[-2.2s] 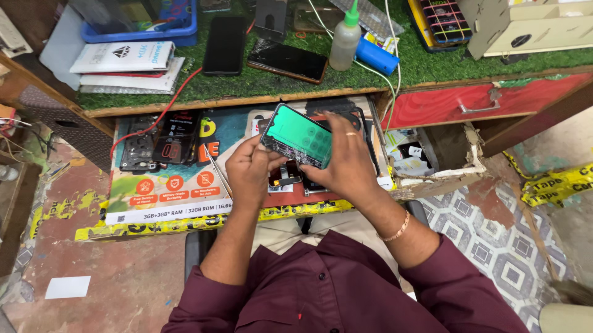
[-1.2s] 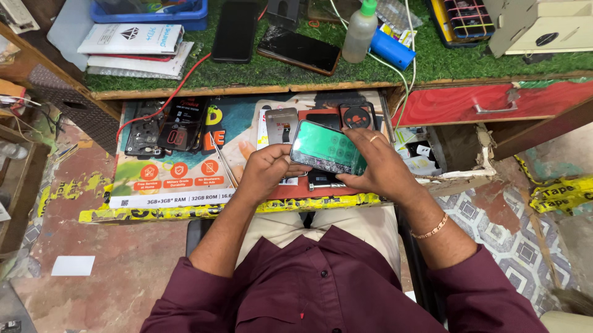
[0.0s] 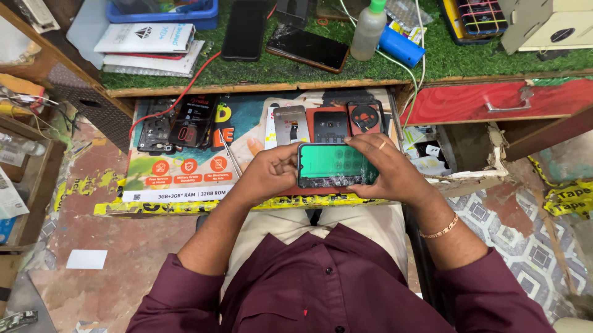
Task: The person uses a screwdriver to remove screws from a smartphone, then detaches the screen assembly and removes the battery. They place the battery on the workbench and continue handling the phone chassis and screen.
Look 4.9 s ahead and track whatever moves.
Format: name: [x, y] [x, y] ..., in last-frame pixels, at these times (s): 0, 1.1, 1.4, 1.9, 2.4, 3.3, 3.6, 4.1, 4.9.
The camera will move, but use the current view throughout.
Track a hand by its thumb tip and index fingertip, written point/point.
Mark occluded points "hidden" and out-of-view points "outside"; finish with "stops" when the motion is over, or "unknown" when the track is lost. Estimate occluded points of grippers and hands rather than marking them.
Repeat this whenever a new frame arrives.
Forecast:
smartphone with cracked screen: [337, 166] [333, 183] [331, 191] [328, 199] [328, 203] [371, 144] [367, 152] [342, 166] [347, 158]
blue-edged phone frame: hidden hidden hidden hidden hidden [370, 139] [366, 146] [340, 165] [328, 166]
white and orange phone battery: hidden hidden hidden hidden hidden [371, 159] [368, 167] [360, 168] [350, 171]
left hand: [293, 176]/[312, 150] [289, 171]/[306, 176] [289, 183]/[308, 189] [288, 196]/[304, 205] [297, 200]/[302, 210] [334, 147]/[336, 109] [334, 154]/[334, 117] [349, 157]/[332, 100] [328, 142]/[325, 109]
right hand: [352, 189]/[349, 141] [352, 201]/[340, 155] [352, 202]/[336, 164] [353, 207]/[329, 172] [353, 208]/[328, 176] [408, 148]/[345, 146] [403, 157]/[343, 150] [346, 188]/[347, 144] [359, 172]/[341, 151]

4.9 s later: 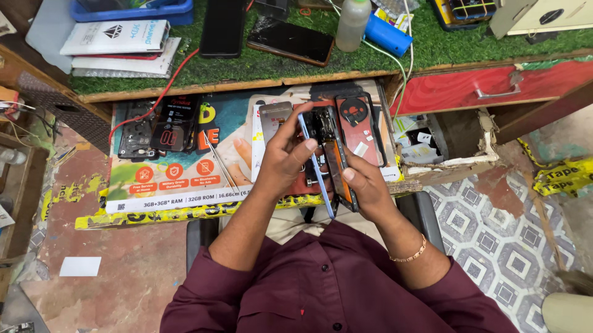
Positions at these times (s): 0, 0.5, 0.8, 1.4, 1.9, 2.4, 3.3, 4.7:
blue-edged phone frame: [316, 166] [310, 161] [308, 158] [316, 158] [301, 155] [300, 158] [308, 161] [301, 155]
white and orange phone battery: [339, 169] [336, 165] [336, 164] [331, 166] [325, 167] [327, 166] [328, 167] [331, 163]
left hand: [315, 143]/[310, 107] [304, 134]/[305, 109] [302, 129]/[322, 124] [307, 130]/[315, 124] [288, 124]/[315, 120] [288, 127]/[317, 120] [298, 134]/[312, 119] [283, 127]/[313, 120]
right hand: [348, 171]/[329, 149] [354, 155]/[325, 152] [355, 155]/[325, 152] [341, 162]/[326, 141] [346, 156]/[326, 151] [340, 147]/[346, 132] [335, 140]/[343, 134] [335, 144]/[342, 109]

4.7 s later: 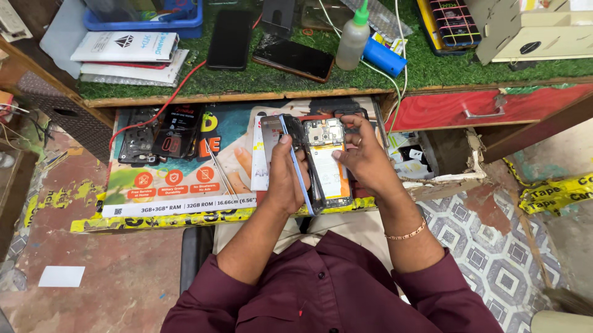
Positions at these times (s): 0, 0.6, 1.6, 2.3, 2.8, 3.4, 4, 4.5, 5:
smartphone with cracked screen: [328, 162] [333, 162] [316, 147] [311, 150] [313, 157] [307, 148] [287, 150] [289, 152] [294, 150]
blue-edged phone frame: [302, 164] [238, 160] [226, 162] stops
white and orange phone battery: [330, 172] [333, 171] [317, 159] [313, 162] [316, 169] [319, 165] [329, 169] [329, 98] [309, 59]
left hand: [287, 136]/[314, 131] [219, 127]/[237, 132] [295, 134]/[332, 130] [285, 136]/[325, 144] [284, 132]/[329, 135] [276, 136]/[314, 132] [264, 166]/[290, 130] [245, 141]/[297, 116] [261, 131]/[306, 116]
right hand: [335, 154]/[343, 121] [340, 151]/[347, 118] [327, 156]/[342, 112] [329, 150]/[334, 137] [337, 152]/[339, 164] [331, 156]/[324, 144] [335, 155]/[336, 145] [339, 94]/[336, 80] [328, 77]/[328, 50]

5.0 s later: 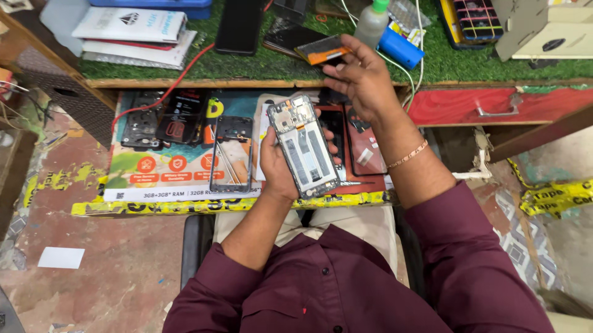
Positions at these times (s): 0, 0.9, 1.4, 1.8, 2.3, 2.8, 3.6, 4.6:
smartphone with cracked screen: [302, 146] [323, 125] [326, 129] [325, 131] [323, 130] [309, 128] [290, 118] [289, 118]
left hand: [268, 125]/[316, 111] [300, 103]/[337, 116] [306, 110]/[338, 123] [307, 111]/[338, 124] [300, 107]/[336, 122] [287, 102]/[320, 108] [262, 102]/[292, 103] [260, 101]/[291, 103]
right hand: [341, 69]/[342, 40] [331, 109]/[339, 100] [331, 110]/[341, 103] [330, 112]/[339, 106] [330, 116]/[337, 109] [332, 147]/[336, 114] [317, 155]/[316, 148] [315, 150]/[316, 144]

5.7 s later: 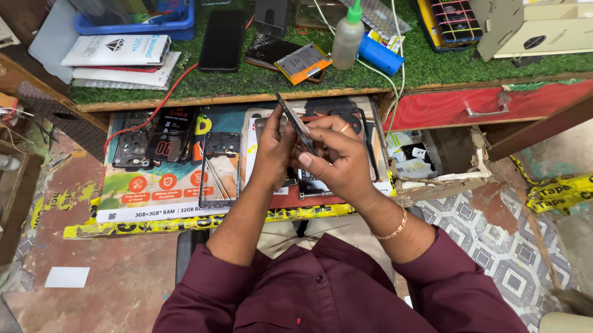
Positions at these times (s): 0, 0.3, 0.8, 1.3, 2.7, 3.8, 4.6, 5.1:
smartphone with cracked screen: [296, 125] [300, 125] [302, 127] [315, 130] [305, 150] [314, 144] [287, 142] [285, 144]
small thin pry blade: hidden hidden hidden hidden [353, 162] [353, 162] [353, 162] [345, 134]
left hand: [288, 127]/[287, 103] [291, 126]/[298, 109] [296, 127]/[292, 106] [284, 117]/[279, 96] [295, 130]/[295, 104] [307, 146]/[318, 115] [267, 125]/[294, 102] [257, 117]/[300, 108]
right hand: [305, 157]/[302, 134] [303, 156]/[305, 133] [311, 158]/[308, 136] [344, 158]/[332, 119] [336, 178]/[309, 145] [299, 184]/[321, 142] [336, 130]/[339, 116] [358, 174]/[350, 164]

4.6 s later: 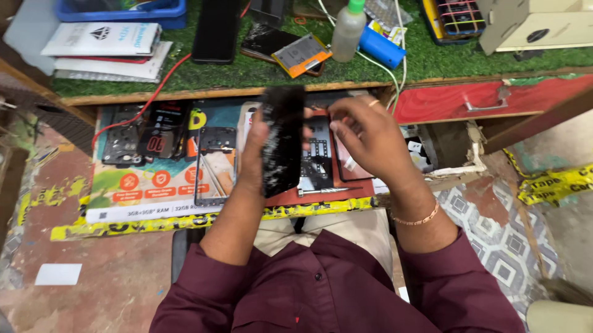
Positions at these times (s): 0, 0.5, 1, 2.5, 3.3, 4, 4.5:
smartphone with cracked screen: [282, 141] [280, 142] [289, 150] [296, 158] [298, 161] [312, 175] [301, 166]
small thin pry blade: [349, 163] [342, 134] [334, 100] [324, 116] [326, 124] [340, 156] [327, 140]
left hand: [260, 124]/[288, 98] [250, 115]/[295, 104] [265, 126]/[301, 99] [291, 144]/[322, 140] [294, 158]/[325, 148] [307, 190]/[335, 162] [293, 179]/[325, 142]
right hand: [333, 128]/[336, 113] [355, 170]/[347, 161] [342, 104]/[348, 93] [331, 120]/[334, 115] [332, 130]/[334, 122] [352, 160]/[349, 151] [338, 144]/[341, 139]

